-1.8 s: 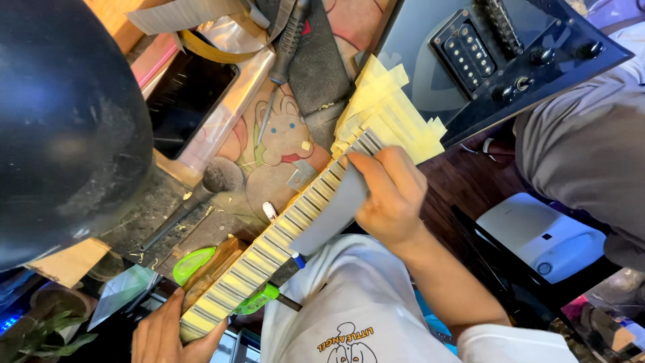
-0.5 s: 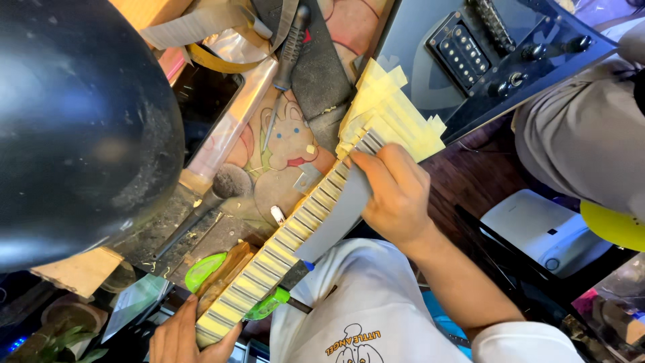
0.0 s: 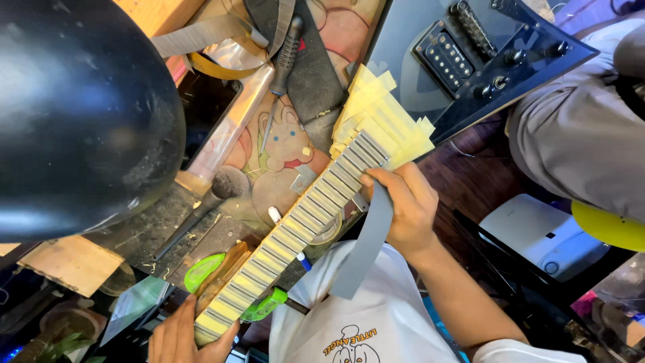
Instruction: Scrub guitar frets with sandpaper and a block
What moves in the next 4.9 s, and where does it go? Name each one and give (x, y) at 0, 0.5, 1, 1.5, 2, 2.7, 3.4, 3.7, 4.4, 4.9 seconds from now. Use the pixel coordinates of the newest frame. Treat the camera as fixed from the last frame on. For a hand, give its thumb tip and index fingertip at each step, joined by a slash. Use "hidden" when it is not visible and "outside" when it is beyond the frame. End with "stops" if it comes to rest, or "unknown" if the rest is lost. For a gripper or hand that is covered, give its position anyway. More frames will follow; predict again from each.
gray sandpaper strip with small block: (370, 240) (338, 207) (414, 282) (489, 352) outside outside outside outside outside outside
left hand: (227, 312)/(190, 299) (225, 307)/(191, 295) (223, 304)/(190, 300) (397, 326)/(396, 308) (489, 348)/(482, 326) outside/(488, 354) outside/(494, 359) outside/(480, 353) outside outside
right hand: (362, 175)/(366, 167) (350, 160)/(350, 159) (410, 230)/(410, 226) (457, 319)/(455, 313) (500, 351)/(498, 341) outside/(515, 360) outside outside outside outside

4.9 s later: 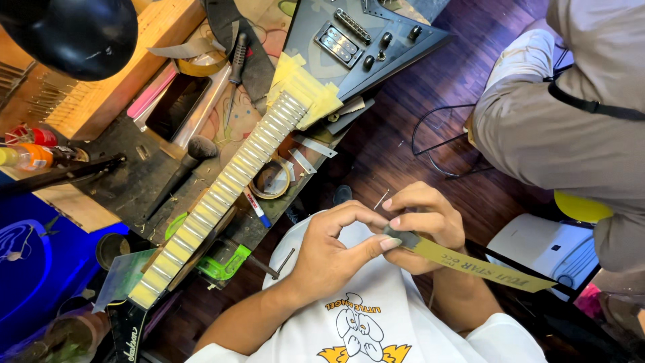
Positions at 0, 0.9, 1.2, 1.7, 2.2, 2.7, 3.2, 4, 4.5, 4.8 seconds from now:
gray sandpaper strip with small block: (464, 262) (455, 295) (450, 294) (480, 234) (499, 196) (496, 189) (505, 206) (501, 234) (475, 185) (468, 219)
left hand: (394, 239)/(390, 231) (397, 240)/(384, 231) (398, 241)/(385, 226) (388, 214)/(376, 208) (433, 235)/(433, 231) (436, 236)/(432, 230) (429, 230)/(428, 227) (417, 236)/(424, 236) (399, 225)/(402, 225) (386, 211)/(375, 208)
right hand: (381, 234)/(397, 225) (379, 235)/(394, 225) (378, 229)/(385, 226) (402, 298)/(394, 282) (439, 246)/(450, 239) (442, 251)/(437, 239) (426, 261)/(425, 235) (415, 277)/(420, 244) (408, 264)/(403, 235) (396, 245)/(392, 236)

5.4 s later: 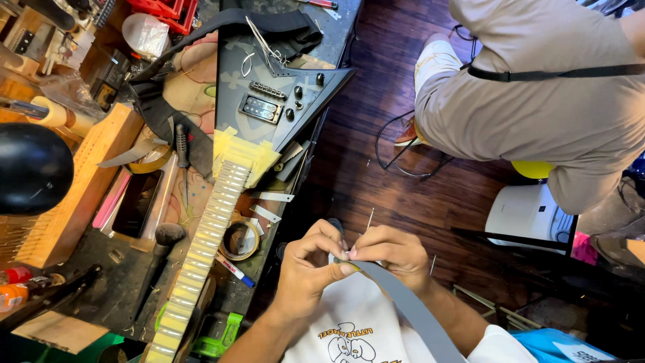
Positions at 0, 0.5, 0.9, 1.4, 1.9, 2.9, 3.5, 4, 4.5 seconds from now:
gray sandpaper strip with small block: (406, 300) (380, 299) (362, 301) (299, 295) (282, 230) (239, 226) (246, 221) (219, 218) (214, 220)
left hand: (355, 268)/(346, 259) (337, 256)/(338, 253) (305, 257)/(316, 256) (243, 302)/(250, 302) (205, 328)/(157, 319) (192, 329)/(161, 324) (191, 326)/(160, 323) (197, 330)/(164, 326) (195, 335)/(166, 326)
right hand: (356, 267)/(352, 258) (355, 252)/(352, 250) (330, 264)/(323, 256) (269, 298)/(260, 290) (256, 212)/(252, 200) (229, 192)/(228, 189) (237, 190)/(237, 186) (222, 187)/(223, 185) (234, 186)/(218, 183)

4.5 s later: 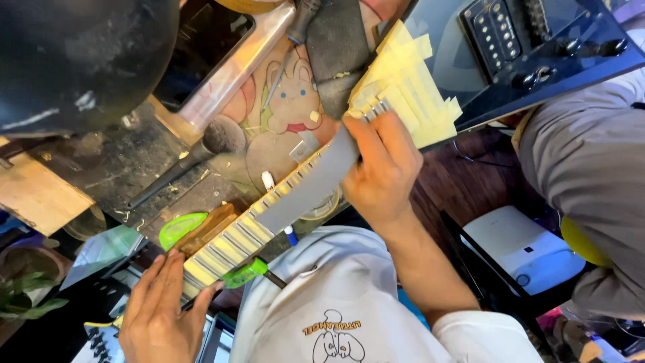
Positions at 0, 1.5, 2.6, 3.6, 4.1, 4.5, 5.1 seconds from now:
gray sandpaper strip with small block: (314, 184) (331, 183) (396, 242) (359, 229) (321, 196) (316, 184) (358, 220)
right hand: (368, 148)/(350, 132) (349, 142)/(354, 136) (366, 170)/(372, 169) (360, 161)/(365, 153) (349, 143)/(354, 140) (349, 139)/(346, 138) (368, 158)/(371, 154)

